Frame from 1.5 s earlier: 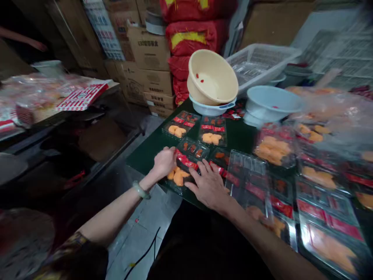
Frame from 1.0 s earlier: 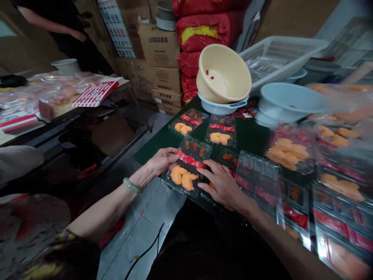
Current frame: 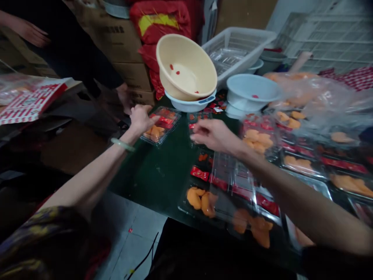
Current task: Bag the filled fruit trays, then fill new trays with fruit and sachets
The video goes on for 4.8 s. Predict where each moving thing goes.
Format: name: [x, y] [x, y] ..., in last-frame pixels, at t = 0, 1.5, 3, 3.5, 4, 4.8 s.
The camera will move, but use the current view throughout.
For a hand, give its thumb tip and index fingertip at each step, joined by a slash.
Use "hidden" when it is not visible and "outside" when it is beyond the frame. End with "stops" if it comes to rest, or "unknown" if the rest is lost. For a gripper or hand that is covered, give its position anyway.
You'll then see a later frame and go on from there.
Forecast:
black fruit tray with red sachets: [205, 183] [205, 183] [205, 183] [205, 183] [210, 188] [167, 188]
clear plastic lid: [232, 183] [225, 167] [271, 124] [218, 190] [208, 183] [168, 184]
clear plastic lid: [232, 183] [222, 165] [224, 121] [222, 133] stops
clear plastic lid: [232, 183] [222, 165] [224, 121] [222, 133] stops
left hand: [162, 120]/[156, 113] [220, 148]/[231, 154] [223, 107]/[221, 104] [208, 161]/[201, 147] [203, 168]/[200, 160] [168, 175]/[165, 165]
right hand: [191, 139]/[194, 134] [231, 168]/[233, 174] [308, 103]/[329, 106] [256, 181]/[264, 188] [234, 194]/[230, 183] [187, 195]/[182, 179]

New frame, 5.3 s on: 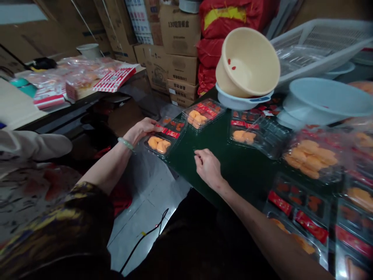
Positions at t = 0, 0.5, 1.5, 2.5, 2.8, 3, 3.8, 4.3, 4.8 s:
black fruit tray with red sachets: [165, 135] [168, 138] [174, 142] stops
black fruit tray with red sachets: [296, 222] [296, 222] [296, 222] [296, 222] [296, 222] [296, 222] [302, 222] [285, 209] [207, 159]
clear plastic lid: [165, 135] [168, 137] [174, 142] stops
clear plastic lid: [268, 136] [268, 136] [239, 134] [230, 159] [231, 163] [245, 167] [295, 214] [281, 203] [207, 158]
clear plastic lid: [268, 136] [268, 136] [239, 134] [232, 159] [235, 161] [248, 166] hidden hidden hidden
right hand: [195, 155]/[192, 151] [191, 171]/[191, 167] [253, 168]/[247, 171] [229, 166]/[239, 183] [230, 164]/[235, 174] [255, 171]/[261, 177] unknown

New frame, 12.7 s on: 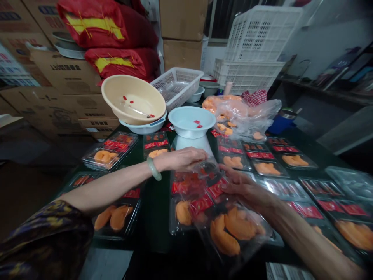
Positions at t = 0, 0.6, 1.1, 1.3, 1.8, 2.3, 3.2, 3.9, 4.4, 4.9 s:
lidded fruit tray with red sachets: [224, 214] [230, 259] outside outside outside [208, 266] [194, 208] [233, 214] [301, 196] [294, 187]
clear plastic bag: [204, 171] [211, 185] [214, 207] [210, 207] [215, 212] [205, 244] [193, 207] [234, 212] [301, 194] [293, 186]
left hand: [201, 162]/[204, 167] [188, 177]/[186, 182] [186, 197]/[190, 196] [180, 199]/[186, 197] [179, 232]/[192, 221] outside [177, 277]/[191, 260] [214, 208]/[210, 198] [260, 187]/[260, 187] [194, 157]/[193, 157]
right hand: [221, 188]/[218, 166] [235, 230]/[228, 194] [242, 253]/[236, 212] [238, 254]/[233, 214] [239, 248]/[240, 225] outside/[243, 267] [189, 219]/[188, 227] [200, 267]/[195, 264] [281, 215]/[268, 209] [205, 169]/[207, 172]

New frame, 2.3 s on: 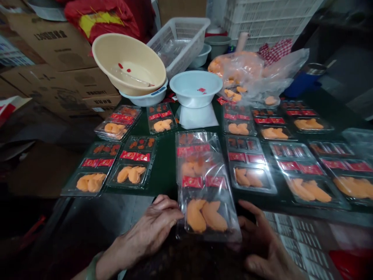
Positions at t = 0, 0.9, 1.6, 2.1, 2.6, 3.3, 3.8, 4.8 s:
lidded fruit tray with red sachets: [206, 198] [195, 160] [224, 154] [304, 154] [300, 149] stops
clear plastic bag: [204, 185] [195, 158] [225, 152] [304, 152] [300, 148] stops
left hand: [170, 219]/[186, 216] [182, 207]/[193, 197] [212, 158]/[210, 153] [262, 148]/[262, 148] [198, 125]/[197, 125] [202, 112]/[190, 113] [200, 109]/[198, 113] [183, 157]/[181, 139]
right hand: [247, 251]/[236, 204] [192, 172]/[191, 178] [199, 196]/[195, 196] [279, 171]/[267, 167] [208, 134]/[209, 137] [200, 148]/[208, 142] [203, 145]/[208, 146] [201, 146]/[206, 143]

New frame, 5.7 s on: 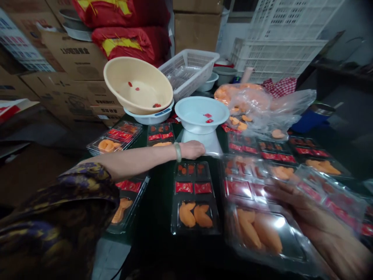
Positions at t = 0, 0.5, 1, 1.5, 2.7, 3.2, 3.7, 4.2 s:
lidded fruit tray with red sachets: [225, 204] [230, 208] [218, 202] [204, 189] outside outside outside [182, 228]
clear plastic bag: [204, 145] [204, 144] [203, 143] [203, 143] [206, 190] [191, 207] [182, 219] [184, 217]
left hand: [196, 154]/[197, 156] [198, 149]/[200, 149] [196, 150]/[196, 151] [195, 147]/[197, 150] [182, 198]/[184, 200] [166, 266]/[180, 264] [171, 228]/[170, 228] [170, 240]/[174, 237]

